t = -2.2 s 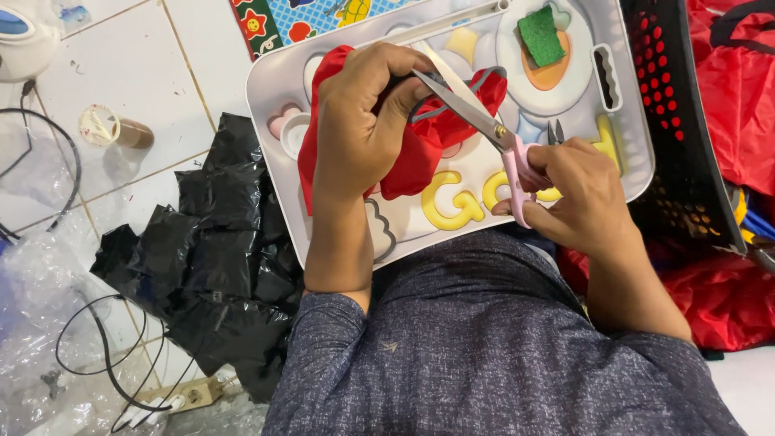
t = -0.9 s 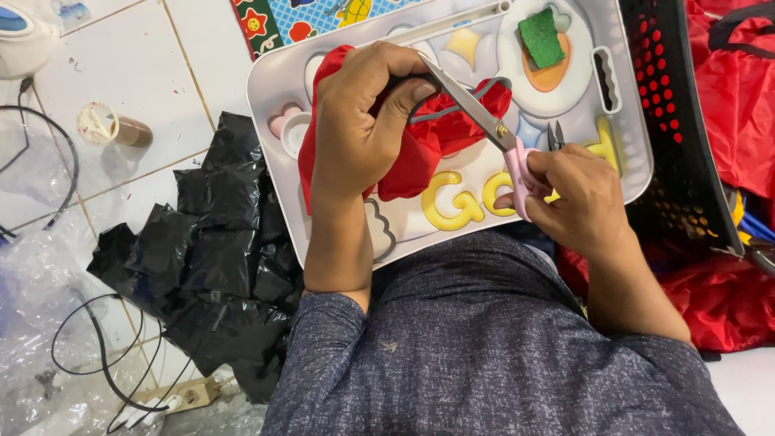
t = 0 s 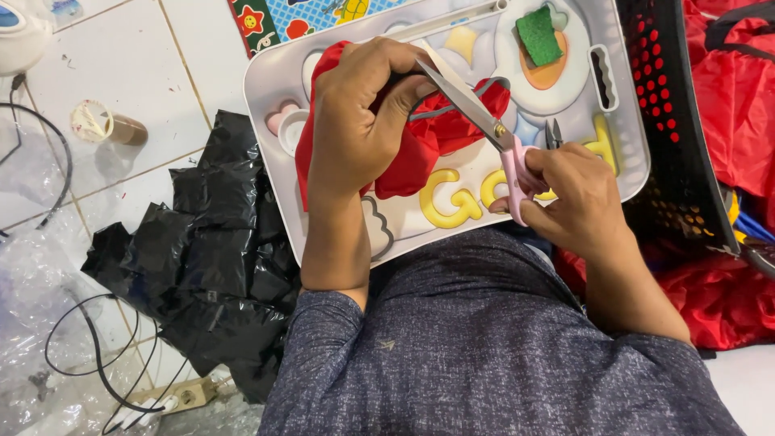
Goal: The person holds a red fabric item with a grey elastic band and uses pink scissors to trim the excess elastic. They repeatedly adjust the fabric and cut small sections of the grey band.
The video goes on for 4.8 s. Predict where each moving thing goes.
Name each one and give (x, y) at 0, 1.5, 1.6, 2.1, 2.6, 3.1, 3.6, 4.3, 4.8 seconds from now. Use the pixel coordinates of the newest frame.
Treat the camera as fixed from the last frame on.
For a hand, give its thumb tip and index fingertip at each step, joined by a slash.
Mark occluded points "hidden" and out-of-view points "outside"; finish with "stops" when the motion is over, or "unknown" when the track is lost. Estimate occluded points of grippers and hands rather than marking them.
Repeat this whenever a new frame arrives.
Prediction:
red fabric cover with grey elastic trim: (412, 145) (480, 126) (477, 130) (401, 115) (445, 180) (381, 139) (385, 157) (451, 205) (403, 165)
pink-handled scissors: (501, 132) (633, 99) (631, 98) (610, 93) stops
left hand: (438, 83)/(427, 81) (493, 91)/(452, 80) (501, 102)/(460, 88) (547, 141)/(503, 136) (452, 155)/(456, 153) (457, 163)/(458, 158) (477, 187)/(474, 179) (447, 178)/(445, 179) (453, 185)/(456, 184)
right hand: (491, 200)/(527, 174) (639, 155)/(651, 145) (638, 154)/(651, 141) (522, 189)/(544, 124) (488, 122)/(482, 125) (495, 133)/(493, 139) (473, 178)/(474, 163) (453, 170)/(452, 161) (461, 183)/(454, 168)

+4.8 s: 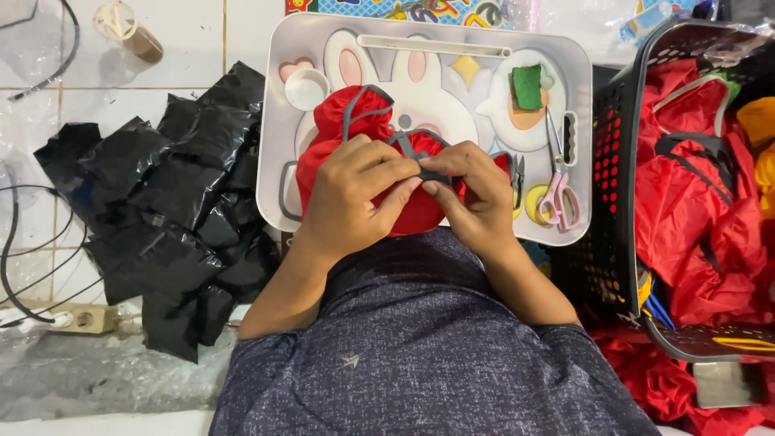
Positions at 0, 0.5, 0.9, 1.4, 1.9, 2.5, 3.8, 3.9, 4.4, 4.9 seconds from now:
red fabric cover with grey elastic trim: (381, 139) (402, 177) (392, 175) (388, 178) (400, 182) (401, 166) (371, 164) (372, 164) (356, 160) (354, 171)
left hand: (418, 172)/(422, 172) (406, 166)/(398, 166) (371, 152)/(361, 158) (362, 149)/(356, 166) (397, 163)/(385, 167) (366, 141)/(356, 135) (279, 128)/(270, 145) (276, 132)/(265, 150) (285, 143)/(300, 139) (307, 141)/(312, 132)
right hand: (425, 175)/(424, 160) (438, 156)/(438, 151) (452, 138)/(452, 133) (462, 134)/(461, 132) (447, 148)/(448, 137) (458, 83)/(469, 91) (453, 71)/(461, 73) (458, 69)/(465, 69) (379, 56)/(382, 42) (385, 94)/(392, 84)

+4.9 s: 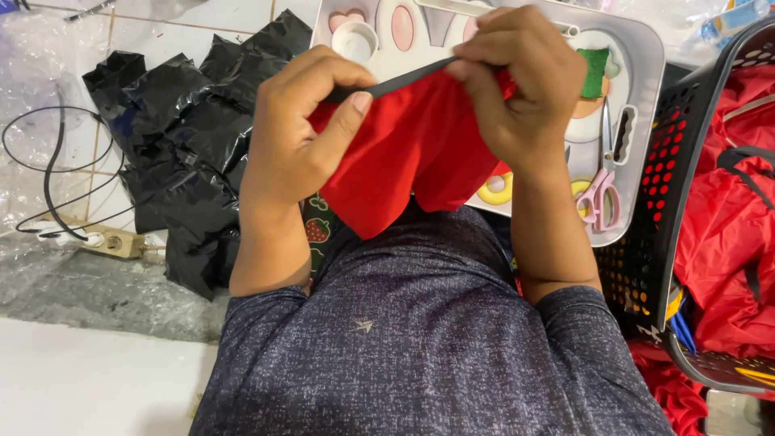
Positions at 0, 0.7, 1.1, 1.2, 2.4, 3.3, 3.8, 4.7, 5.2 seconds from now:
red fabric cover with grey elastic trim: (406, 143) (404, 142) (414, 100) (412, 99) (411, 132) (416, 132) (419, 135) (413, 132) (413, 135)
left hand: (365, 103)/(372, 94) (365, 115)/(360, 104) (352, 108)/(353, 140) (349, 108)/(349, 142) (370, 117)/(384, 119) (358, 118)/(355, 138) (393, 128)/(405, 123) (345, 112)/(345, 136) (371, 127)/(377, 134)
right hand: (452, 67)/(463, 56) (472, 71)/(479, 62) outside outside (453, 92)/(448, 69) (484, 88)/(485, 100) (437, 103)/(443, 78) (506, 74)/(498, 81) (470, 78)/(465, 67)

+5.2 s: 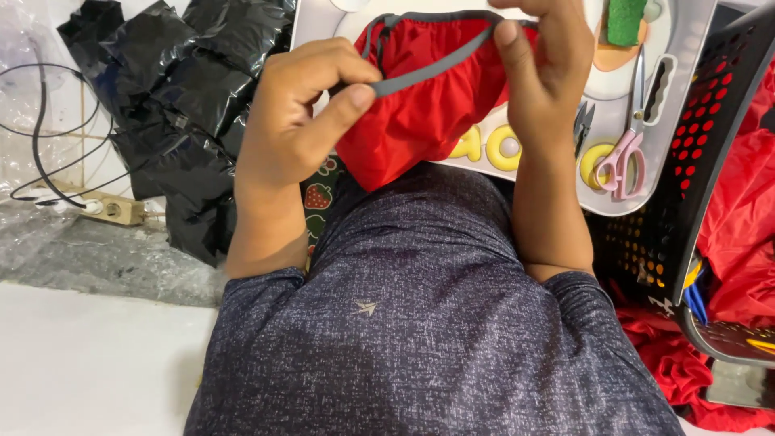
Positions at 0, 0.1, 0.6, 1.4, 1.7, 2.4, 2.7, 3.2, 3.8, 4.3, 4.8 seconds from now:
red fabric cover with grey elastic trim: (424, 103) (424, 109) (433, 105) (443, 118) (446, 116) (443, 117) (442, 119) (441, 121) (444, 122) (446, 124) (437, 132)
left hand: (374, 97)/(380, 103) (397, 99)/(402, 101) (391, 82)/(386, 95) (417, 115)/(428, 101) (405, 91)/(401, 107) (386, 88)/(373, 106) (401, 93)/(390, 112) (423, 88)/(407, 107) (382, 80)/(367, 109) (412, 100)/(397, 112) (423, 95)/(417, 112)
right hand: (498, 27)/(493, 11) (470, 63)/(474, 17) (514, 53)/(512, 66) (461, 120)/(473, 88) (498, 91)/(509, 117) (544, 78)/(540, 78) (519, 71)/(518, 74) (485, 98)/(490, 101) (568, 61)/(567, 67) (536, 73)/(540, 67) (464, 108)/(471, 107)

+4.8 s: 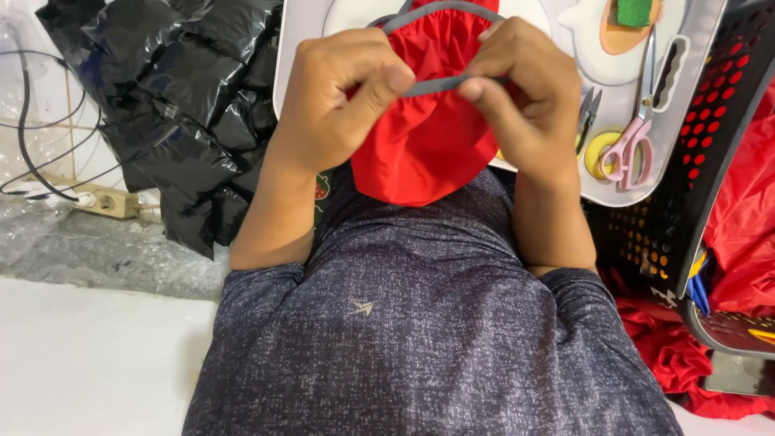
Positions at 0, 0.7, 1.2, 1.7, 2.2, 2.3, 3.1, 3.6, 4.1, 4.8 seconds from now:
red fabric cover with grey elastic trim: (430, 115) (438, 102) (443, 104) (433, 88) (434, 98) (433, 98) (425, 101) (425, 99) (429, 90) (493, 95)
left hand: (413, 76)/(408, 94) (331, 34)/(355, 85) (390, 89)/(391, 79) (365, 52)/(357, 55) (365, 89)/(379, 83) (372, 83)/(387, 78) (349, 102)/(366, 94) (370, 112)/(371, 93) (388, 104)/(378, 88) (419, 93)/(421, 76)
right hand: (459, 88)/(467, 87) (568, 33)/(569, 40) (506, 46)/(522, 43) (529, 29)/(543, 46) (515, 34)/(518, 27) (506, 26)/(507, 6) (534, 45)/(531, 56) (543, 42)/(537, 56) (535, 34)/(529, 45) (514, 13)/(514, 27)

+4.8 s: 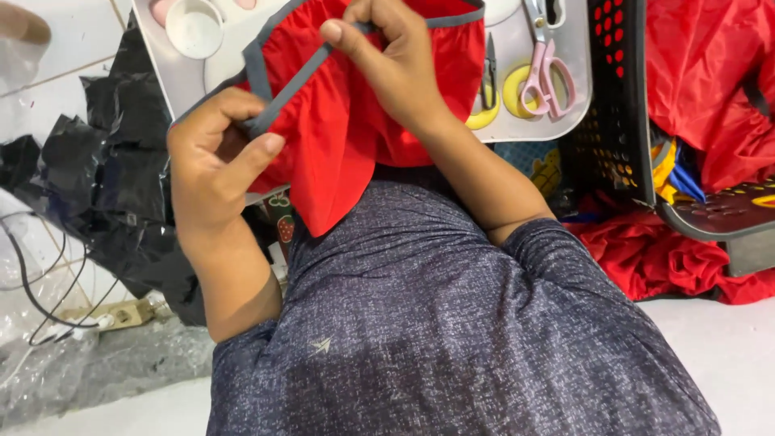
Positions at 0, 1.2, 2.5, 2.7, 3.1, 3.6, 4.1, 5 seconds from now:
red fabric cover with grey elastic trim: (351, 109) (326, 101) (302, 135) (303, 138) (300, 138) (292, 149) (298, 151) (289, 147)
pink-handled scissors: (539, 29) (539, 29) (544, 39) (560, 31) (453, 71) (418, 105) (416, 109) (434, 94)
left hand: (277, 141)/(272, 125) (304, 123)/(282, 126) (279, 124)/(282, 122) (280, 125)/(286, 120) (284, 138)/(292, 136) (284, 142)/(286, 131) (291, 146)/(285, 125) (280, 143)/(282, 138)
right hand: (329, 30)/(342, 39) (317, 123)/(315, 123) (549, 105)/(553, 95) (536, 109)/(541, 98) (425, 158)/(447, 113) (412, 169)/(431, 135) (423, 157)/(432, 136) (406, 176)/(429, 124)

